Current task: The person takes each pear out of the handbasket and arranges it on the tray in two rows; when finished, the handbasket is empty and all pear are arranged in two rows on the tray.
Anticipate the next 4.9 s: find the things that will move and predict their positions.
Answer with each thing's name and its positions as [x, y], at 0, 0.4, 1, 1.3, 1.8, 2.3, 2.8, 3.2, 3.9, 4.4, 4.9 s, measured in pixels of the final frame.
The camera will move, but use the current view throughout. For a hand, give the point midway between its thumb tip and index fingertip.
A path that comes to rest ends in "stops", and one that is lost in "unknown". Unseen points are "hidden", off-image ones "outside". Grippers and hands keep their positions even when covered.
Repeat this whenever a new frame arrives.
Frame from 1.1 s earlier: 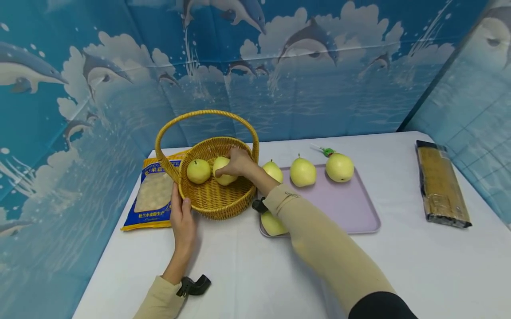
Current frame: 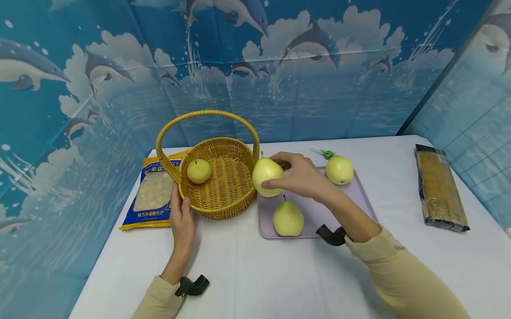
yellow-green pear: [267, 177] [309, 196] [320, 217] stops
yellow-green pear: [198, 171] [198, 171] [198, 171] [198, 171] [198, 171] [198, 171] [198, 171] [198, 171] [198, 170] [197, 180] [202, 181]
right hand: [273, 172] [313, 190] [323, 213] [325, 205] [322, 185] [267, 174] [224, 167] [209, 161] [205, 168] [203, 179] [207, 180]

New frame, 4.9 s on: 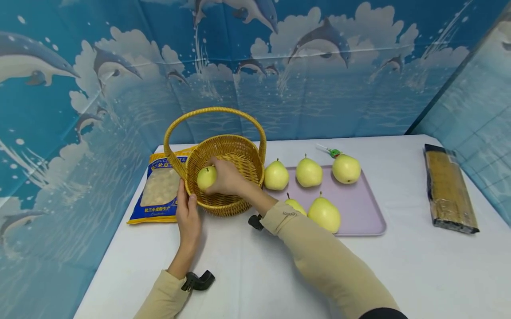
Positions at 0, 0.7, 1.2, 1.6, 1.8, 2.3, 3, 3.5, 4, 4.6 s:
yellow-green pear: [208, 179] [242, 176] [296, 175] [337, 183] [345, 187] [361, 209] [365, 209] [368, 214] stops
right hand: [214, 178] [246, 175] [301, 175] [344, 178] [354, 182] [367, 204] [371, 198] [372, 202] [376, 192] unknown

